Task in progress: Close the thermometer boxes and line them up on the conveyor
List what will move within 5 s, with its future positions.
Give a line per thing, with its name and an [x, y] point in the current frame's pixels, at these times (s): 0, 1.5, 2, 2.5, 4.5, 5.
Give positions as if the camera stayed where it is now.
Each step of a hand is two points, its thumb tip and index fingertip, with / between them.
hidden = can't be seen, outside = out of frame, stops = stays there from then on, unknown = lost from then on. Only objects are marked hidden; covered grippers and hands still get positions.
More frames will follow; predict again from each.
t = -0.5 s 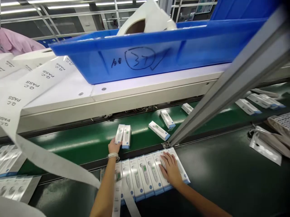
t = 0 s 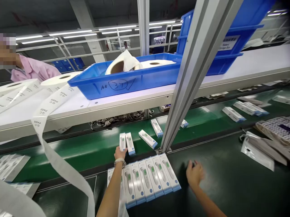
white and blue thermometer box: [122, 142] [129, 143] [129, 142] [129, 143] hidden [108, 147]
white and blue thermometer box: [130, 143] [135, 140] [134, 140] [134, 141] hidden [114, 147]
white and blue thermometer box: [148, 139] [142, 141] [141, 140] [141, 141] hidden [120, 146]
white and blue thermometer box: [157, 127] [145, 133] [147, 139] [146, 140] hidden [126, 144]
white and blue thermometer box: [184, 124] [184, 124] [184, 124] [159, 127] hidden [131, 142]
left hand: [126, 148]/[122, 147] [133, 143]/[129, 139] stops
right hand: [191, 161]/[193, 160] [140, 127]/[141, 124] [150, 152]/[147, 151] [170, 134]/[168, 130] [153, 196]/[145, 173] [130, 142]/[134, 141]

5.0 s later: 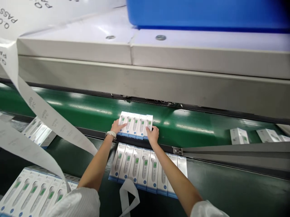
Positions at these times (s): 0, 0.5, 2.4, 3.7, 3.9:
white and blue thermometer box: [123, 124] [122, 123] [116, 166] stops
white and blue thermometer box: [129, 125] [130, 124] [124, 166] stops
white and blue thermometer box: [135, 126] [137, 124] [133, 168] stops
white and blue thermometer box: [141, 127] [144, 125] [143, 171] stops
white and blue thermometer box: [149, 127] [151, 123] [154, 174] stops
white and blue thermometer box: hidden hidden outside [232, 201] [189, 194]
right hand: [148, 127]/[151, 127] [145, 127]/[153, 121] outside [223, 199]/[231, 199] [185, 199]/[186, 190]

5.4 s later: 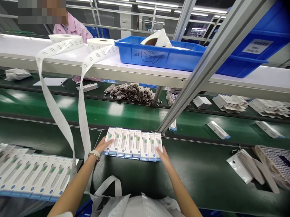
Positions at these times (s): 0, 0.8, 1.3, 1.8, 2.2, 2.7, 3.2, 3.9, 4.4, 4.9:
white and blue thermometer box: [109, 140] [110, 151] stops
white and blue thermometer box: [158, 146] [165, 162] stops
white QC PASS label strip: [109, 181] [92, 170] [99, 199] [83, 213] outside outside [144, 213] [111, 173] [114, 168] [107, 175]
left hand: [115, 139]/[112, 137] [100, 175]/[100, 173] [84, 211]/[86, 211] outside outside outside outside [92, 205]/[90, 204] [97, 176]/[97, 176] [95, 173]/[99, 170]
right hand: [157, 147]/[160, 144] [170, 159]/[177, 152] [102, 210]/[99, 193] outside outside outside outside [97, 204]/[87, 202] [102, 181]/[102, 173] [101, 169]/[103, 176]

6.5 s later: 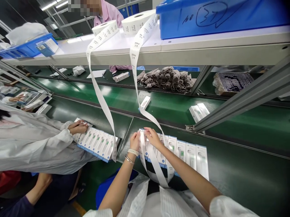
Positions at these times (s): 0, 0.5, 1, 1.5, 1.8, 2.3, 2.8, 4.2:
white QC PASS label strip: [142, 142] [145, 144] [147, 142] [147, 143] [146, 143] [154, 146] [153, 146] hidden
left hand: [140, 131]/[140, 137] [147, 134]/[146, 136] [149, 131]/[149, 135] [146, 130]/[148, 132] [145, 131]/[145, 135] [155, 136]/[154, 139] [155, 135]/[152, 142] unknown
right hand: [146, 131]/[144, 128] [148, 135]/[148, 137] [152, 132]/[151, 133] [155, 137]/[149, 131] [149, 135]/[150, 131] [156, 137]/[156, 136] [156, 139]/[158, 143] [158, 130]/[157, 132]

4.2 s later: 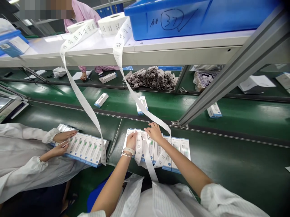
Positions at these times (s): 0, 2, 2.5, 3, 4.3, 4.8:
white QC PASS label strip: hidden [148, 144] [151, 146] [156, 149] hidden [146, 152]
right hand: [145, 129]/[145, 130] [152, 138]/[151, 132] [155, 137]/[153, 134] [159, 140]/[159, 144] [161, 138]/[158, 133] [171, 129]/[170, 133]

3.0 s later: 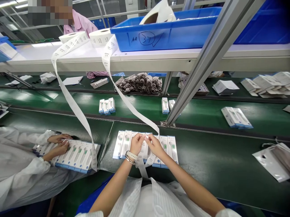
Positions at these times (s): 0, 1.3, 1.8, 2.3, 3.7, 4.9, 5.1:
white QC PASS label strip: [144, 146] hidden [136, 150] [127, 158] [163, 147] [162, 147] [166, 147]
right hand: [146, 138]/[147, 141] [150, 137]/[148, 133] [158, 128]/[158, 132] [126, 146]/[124, 150] [165, 138]/[164, 142] [164, 134]/[160, 132] [168, 140]/[165, 138]

